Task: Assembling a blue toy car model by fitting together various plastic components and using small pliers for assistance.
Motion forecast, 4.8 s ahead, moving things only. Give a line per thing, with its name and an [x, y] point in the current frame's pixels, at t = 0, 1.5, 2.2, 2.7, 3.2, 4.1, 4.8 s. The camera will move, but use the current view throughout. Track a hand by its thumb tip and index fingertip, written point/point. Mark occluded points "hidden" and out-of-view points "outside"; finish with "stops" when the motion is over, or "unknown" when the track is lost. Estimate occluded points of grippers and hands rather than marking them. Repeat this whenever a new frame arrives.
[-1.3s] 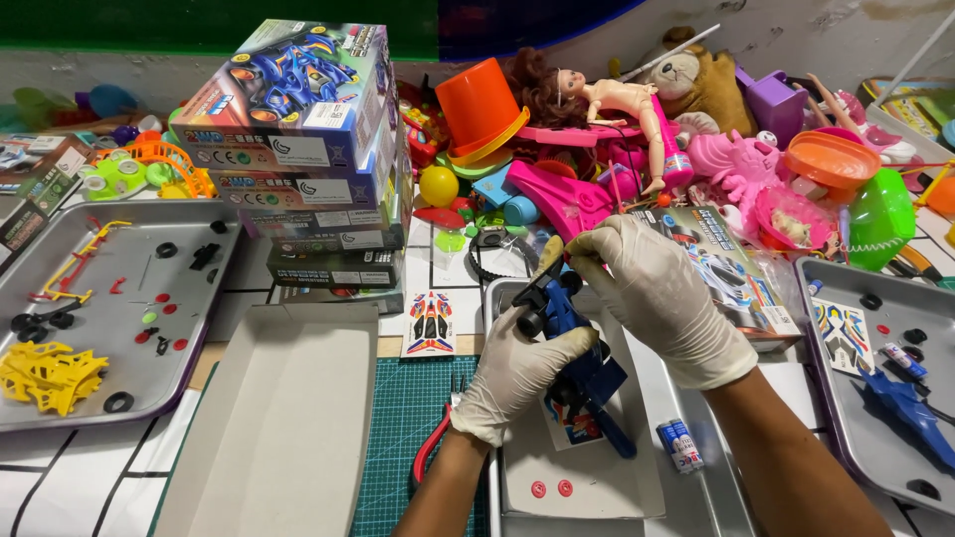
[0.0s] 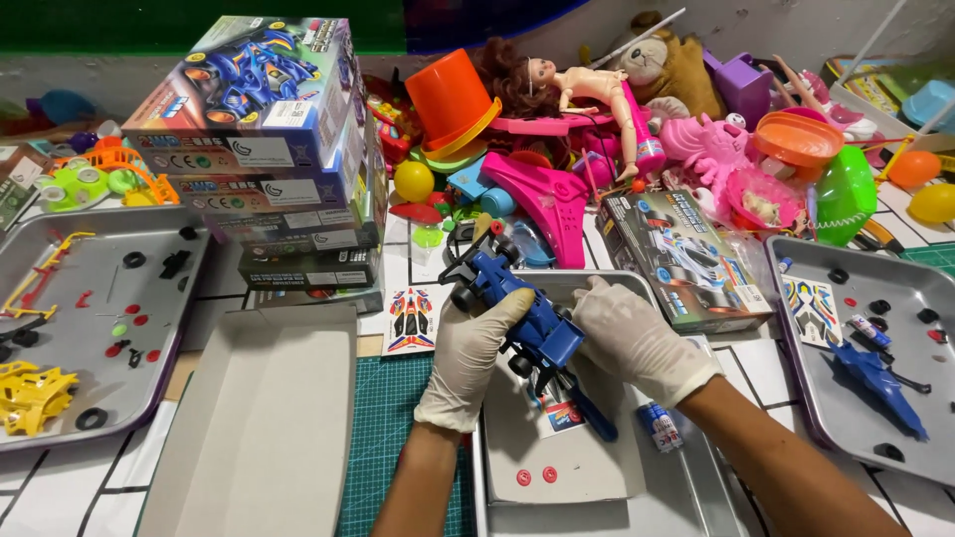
blue toy car model: [518, 310] [524, 322] [524, 323] [533, 325] stops
left hand: [534, 288]/[510, 264] [543, 281]/[530, 260] [555, 290]/[536, 264] [568, 298]/[548, 271] [567, 308]/[546, 275] [572, 292]/[550, 260] [567, 309]/[544, 271]
right hand: [577, 334]/[584, 319] [567, 274]/[569, 260] [566, 272]/[567, 259] [550, 234]/[546, 229] [550, 233]/[546, 231] [546, 237]/[549, 238] [549, 242]/[549, 238]

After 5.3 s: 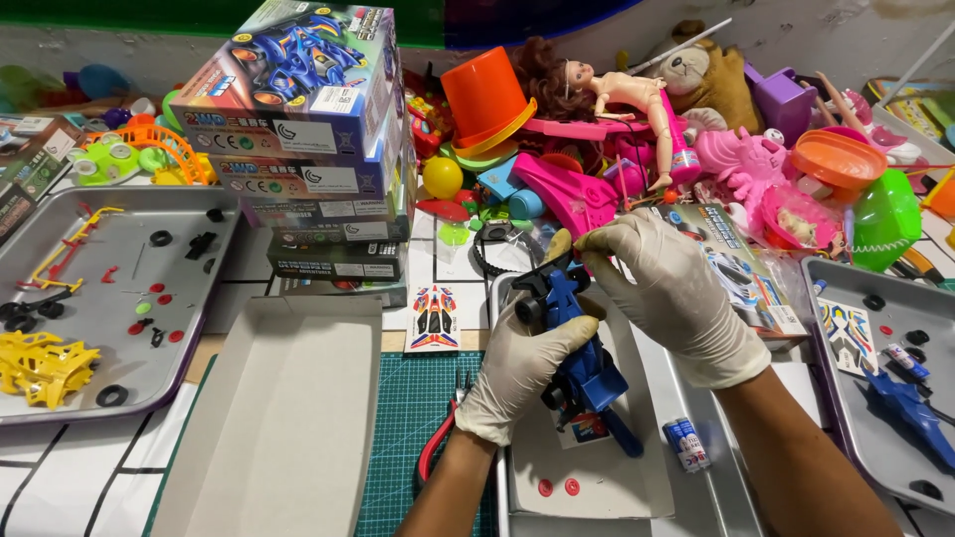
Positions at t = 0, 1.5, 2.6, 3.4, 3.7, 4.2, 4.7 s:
left hand: [605, 315]/[578, 271] [608, 323]/[586, 287] [609, 328]/[585, 289] [605, 329]/[582, 290] [599, 327]/[579, 290] [603, 322]/[581, 284] [610, 322]/[584, 282]

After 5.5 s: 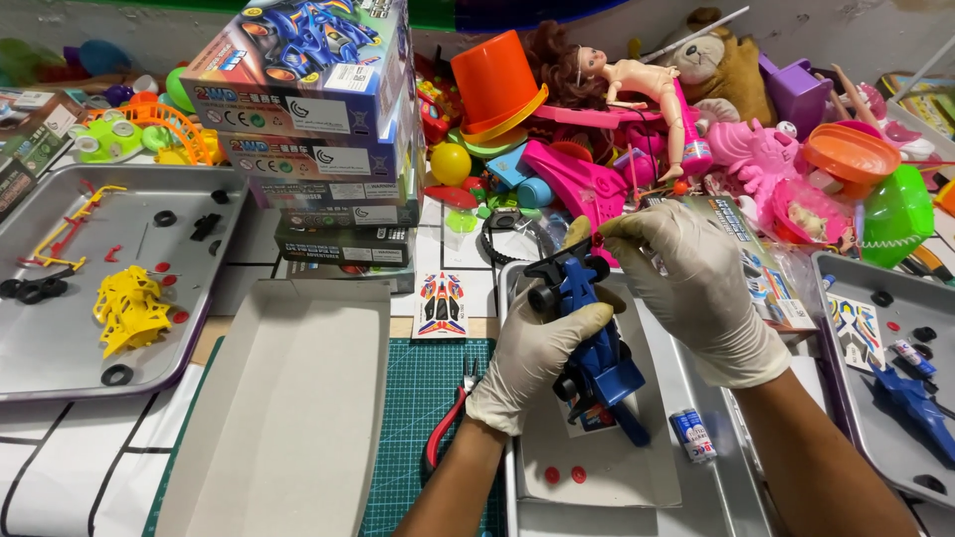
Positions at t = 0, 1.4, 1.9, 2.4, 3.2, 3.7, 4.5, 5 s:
left hand: [625, 309]/[600, 269] [621, 313]/[597, 272] [613, 307]/[593, 276] [613, 319]/[592, 283] [628, 315]/[609, 283] [633, 299]/[620, 276] [611, 318]/[600, 300] [620, 321]/[605, 290]

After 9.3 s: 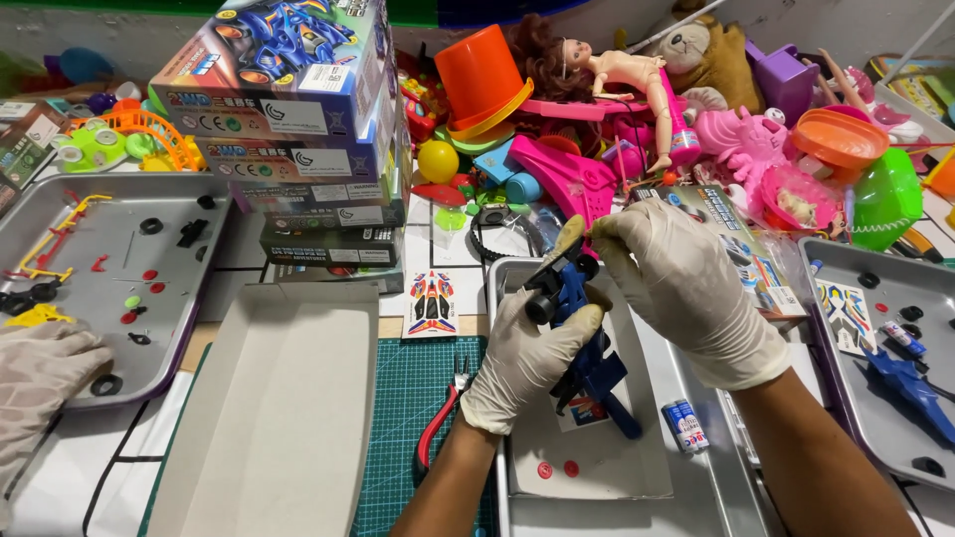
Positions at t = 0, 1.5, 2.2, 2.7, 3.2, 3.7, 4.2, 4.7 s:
left hand: [608, 308]/[597, 293] [613, 313]/[597, 281] [603, 311]/[589, 277] [607, 317]/[591, 276] [607, 315]/[588, 263] [604, 313]/[583, 252] [601, 319]/[579, 245] [601, 322]/[580, 238]

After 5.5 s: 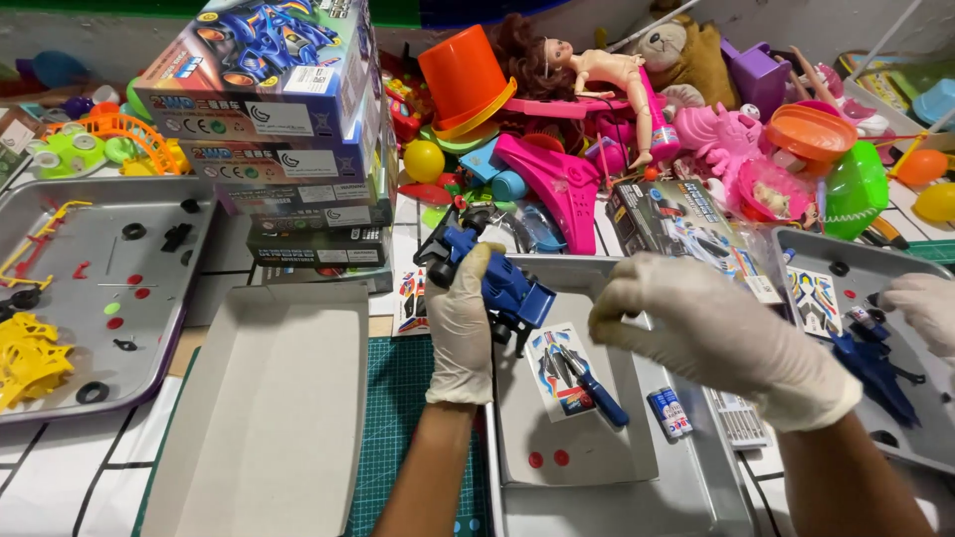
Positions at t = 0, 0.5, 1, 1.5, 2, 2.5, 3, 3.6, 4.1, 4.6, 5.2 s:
blue toy car model: [491, 279] [491, 280] [497, 279] [495, 278] [495, 278] [552, 325] [557, 332] [558, 331] stops
small red roller wheel: hidden hidden hidden hidden hidden [555, 250] [541, 253] [540, 255] [534, 253] stops
left hand: [481, 247]/[494, 246] [486, 246]/[486, 240] [493, 247]/[486, 237] [483, 241]/[474, 234] [482, 244]/[477, 238] [574, 289]/[559, 262] [579, 294]/[561, 253] [580, 294]/[562, 262] [575, 292]/[559, 267] [576, 288]/[557, 264] [571, 284]/[551, 258]
right hand: [596, 342]/[595, 329] [550, 368]/[551, 369] [595, 384]/[596, 380] [587, 394]/[579, 398] [585, 404]/[584, 405] [559, 254]/[557, 243] [543, 255]/[545, 243] [542, 252]/[538, 240] [540, 255]/[537, 245] [562, 255]/[561, 244] [553, 253]/[541, 248]

